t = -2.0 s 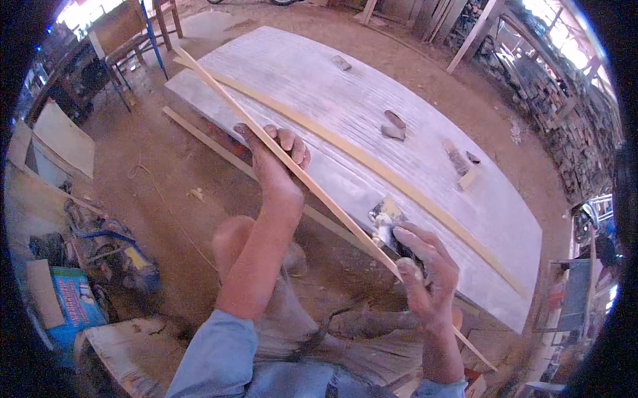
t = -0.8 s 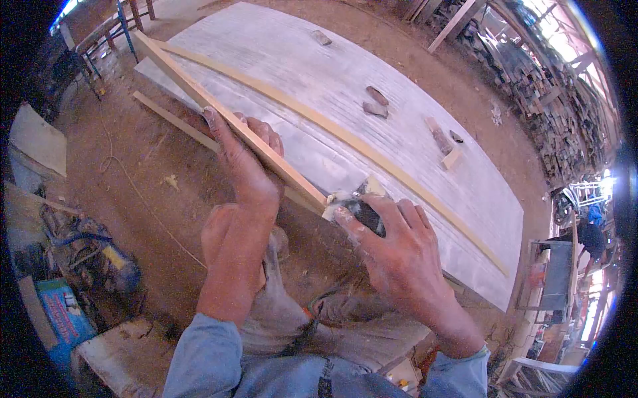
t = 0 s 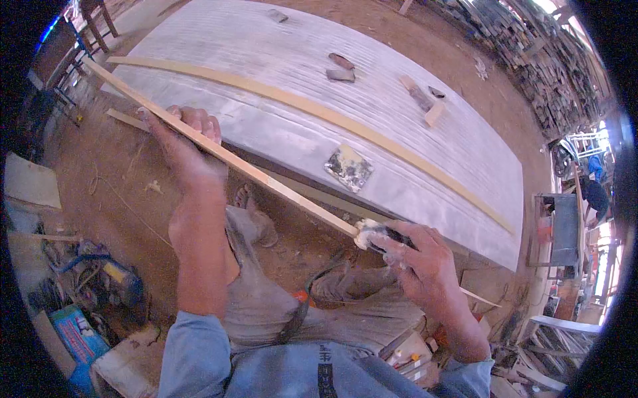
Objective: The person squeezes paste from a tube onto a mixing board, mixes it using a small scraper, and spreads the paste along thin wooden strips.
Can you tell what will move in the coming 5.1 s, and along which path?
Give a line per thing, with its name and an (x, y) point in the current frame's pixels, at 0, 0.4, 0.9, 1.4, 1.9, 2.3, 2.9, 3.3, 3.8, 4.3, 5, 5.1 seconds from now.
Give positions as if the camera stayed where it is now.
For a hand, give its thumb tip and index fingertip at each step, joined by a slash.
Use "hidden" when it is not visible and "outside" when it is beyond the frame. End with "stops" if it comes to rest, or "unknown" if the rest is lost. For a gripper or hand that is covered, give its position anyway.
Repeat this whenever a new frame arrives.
small black-handled scraper: (381, 236) (370, 232) (359, 219) (408, 250) (426, 263) (432, 260) (430, 267) (447, 276) (464, 276) (391, 193) (172, 130) (169, 135)
long thin wooden strip: (304, 204) (309, 207) (308, 204) (331, 222) (338, 232) (334, 230) (327, 236) (326, 242) (339, 229) (287, 192) (229, 166) (224, 166)
left hand: (145, 113)/(181, 119) (146, 109)/(183, 119) (147, 110)/(182, 123) (153, 111)/(184, 122) (152, 105)/(179, 123) (147, 113)/(175, 113) (147, 109)/(167, 115) (147, 108)/(162, 106) (157, 116)/(186, 116) (233, 166)/(271, 166) (172, 137)/(193, 125) (174, 141)/(195, 124)
right hand: (393, 261)/(374, 237) (382, 250)/(371, 230) (377, 250)/(347, 224) (418, 275)/(399, 254) (437, 275)/(427, 258) (436, 278)/(427, 259) (435, 286)/(422, 268) (446, 295)/(440, 281) (463, 290)/(464, 276) (398, 209)/(391, 181) (191, 142)/(173, 121) (187, 147)/(172, 127)

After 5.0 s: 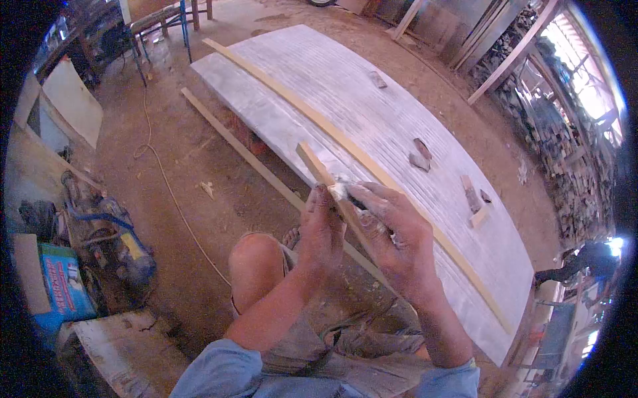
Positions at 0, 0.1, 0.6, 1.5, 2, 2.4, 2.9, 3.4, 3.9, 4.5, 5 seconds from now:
small black-handled scraper: (353, 196) (343, 196) (350, 192) (335, 147) (327, 150) (359, 194) (390, 243) (399, 240) (398, 251) (423, 291) (421, 295)
long thin wooden strip: (364, 236) (358, 233) (362, 232) (362, 237) (365, 241) (373, 252) (382, 262) (385, 265) (380, 265) (390, 276) (388, 277)
left hand: (318, 185)/(337, 182) (317, 189)/(338, 182) (317, 184)/(332, 180) (316, 185)/(331, 175) (318, 183)/(333, 175) (315, 186)/(330, 177) (317, 189)/(324, 183) stops
right hand: (370, 216)/(359, 190) (359, 216)/(350, 191) (372, 212)/(365, 183) (345, 175)/(331, 148) (336, 174)/(326, 151) (367, 217)/(356, 199) (404, 266)/(392, 246) (412, 263)/(403, 238) (409, 275)/(391, 255) (427, 315)/(416, 294) (422, 305)/(417, 288)

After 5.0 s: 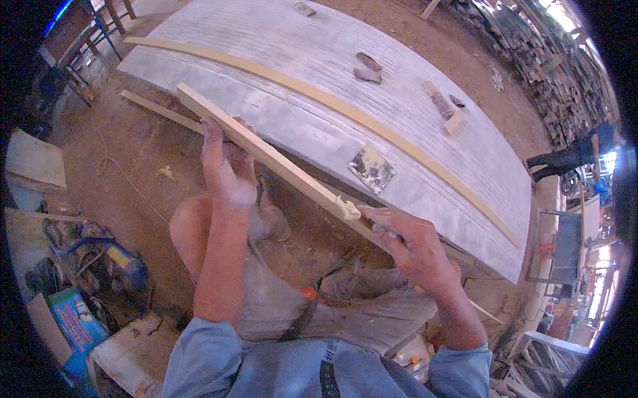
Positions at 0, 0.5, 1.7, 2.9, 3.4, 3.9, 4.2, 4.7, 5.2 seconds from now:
small black-handled scraper: (376, 219) (363, 199) (449, 247) (342, 181) (354, 190) (319, 179) (364, 215) (334, 181) (408, 245)
long thin wooden strip: (331, 203) (340, 209) (356, 212) (330, 193) (329, 194) (321, 195) (330, 203) (343, 213) (366, 224)
left hand: (206, 123)/(225, 118) (206, 121)/(220, 114) (214, 120)/(212, 115) (192, 127)/(218, 106) (191, 126)/(221, 110) (194, 127)/(223, 110) unknown
right hand: (382, 232)/(366, 210) (384, 225)/(355, 205) (452, 263)/(446, 246) (368, 204)/(353, 180) (374, 217)/(348, 203) (346, 195)/(318, 188) (390, 231)/(361, 222) (353, 202)/(343, 194) (420, 267)/(405, 253)

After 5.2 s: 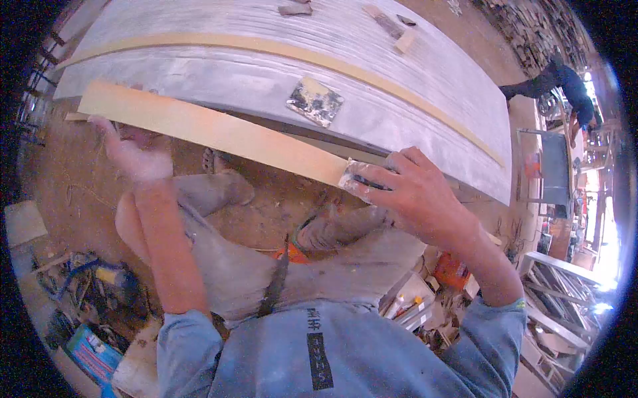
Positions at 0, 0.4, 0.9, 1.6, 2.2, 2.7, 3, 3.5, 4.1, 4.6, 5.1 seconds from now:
small black-handled scraper: (360, 177) (414, 189) (486, 229) (428, 213) (415, 243) (415, 222) (429, 208) (386, 214) (459, 199) (470, 198) (478, 198)
long thin wooden strip: (309, 162) (333, 173) (388, 195) (386, 197) (407, 200) (395, 198) (396, 180) (379, 188) (371, 194) (385, 198) (385, 198)
long thin wooden strip: (334, 149) (334, 149) (334, 149) (334, 149) (334, 149) (334, 149) (334, 149) (334, 149) (334, 149) (330, 156) (326, 163)
left hand: (95, 119)/(118, 96) (94, 120)/(116, 95) (170, 124)/(200, 95) (211, 125)/(244, 121) (213, 120)/(239, 111) (119, 106)/(143, 91) (151, 94)/(164, 83) (252, 141)/(259, 135) (297, 168)/(290, 173) (317, 153)/(310, 145) (286, 156)/(284, 148)
right hand: (382, 202)/(359, 187) (422, 219)/(406, 199) (488, 235)/(486, 226) (425, 235)/(426, 210) (421, 249)/(418, 230) (421, 228)/(412, 210) (439, 219)/(433, 203) (398, 219)/(384, 207) (467, 209)/(464, 196) (474, 213)/(465, 193) (477, 203)/(472, 193)

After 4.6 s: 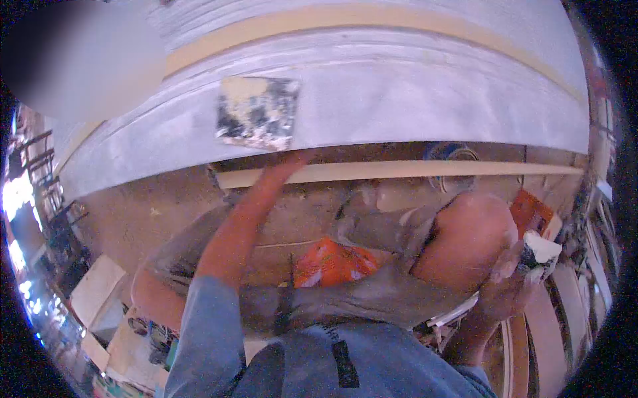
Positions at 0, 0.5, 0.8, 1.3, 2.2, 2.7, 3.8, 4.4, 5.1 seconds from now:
small black-handled scraper: (535, 253) (546, 263) (546, 261) (544, 254) (541, 257) (542, 257) (537, 293) (518, 299) (471, 282)
long thin wooden strip: (372, 175) (357, 152) (351, 144) (310, 170) (237, 244) (238, 244) (332, 302) (229, 327) (225, 256)
left hand: (316, 142)/(307, 129) (287, 146)/(285, 133) (278, 149)/(278, 135) (269, 163)/(277, 144) (285, 210)/(287, 190) (284, 207)/(287, 188) (297, 230)/(299, 210) (329, 300)/(323, 283) (336, 295)/(327, 282)
right hand: (530, 287)/(532, 238) (539, 278)/(542, 241) (540, 281)/(546, 248) (524, 274)/(536, 261) (526, 267)/(545, 263) (525, 274)/(541, 265) (536, 305)/(546, 287) (516, 317)/(536, 295) (461, 293)/(476, 270)

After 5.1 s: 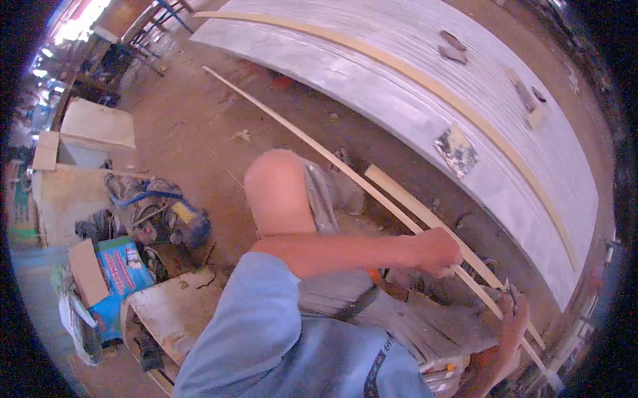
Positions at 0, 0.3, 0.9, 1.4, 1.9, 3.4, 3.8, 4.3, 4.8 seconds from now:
small black-handled scraper: (511, 296) (508, 295) (512, 293) (514, 293) (528, 289) (545, 285) (543, 298) (548, 301) (522, 137)
long thin wooden strip: (384, 202) (377, 193) (378, 194) (366, 177) (380, 183) (350, 127) (381, 170) (402, 166) (323, 93)
left hand: (445, 272)/(444, 261) (446, 273)/(448, 261) (443, 275)/(453, 260) (419, 141)/(401, 110) (327, 139)/(339, 145) (224, 95)/(270, 65) (211, 79)/(242, 73) (236, 58)/(277, 63) (211, 30)/(239, 21)
right hand: (506, 300)/(514, 291) (508, 301)/(512, 292) (507, 299)/(514, 288) (511, 299)/(518, 291) (523, 306)/(526, 293) (544, 281)/(556, 270) (543, 303)/(552, 295) (545, 298)/(551, 290) (532, 145)/(517, 123)

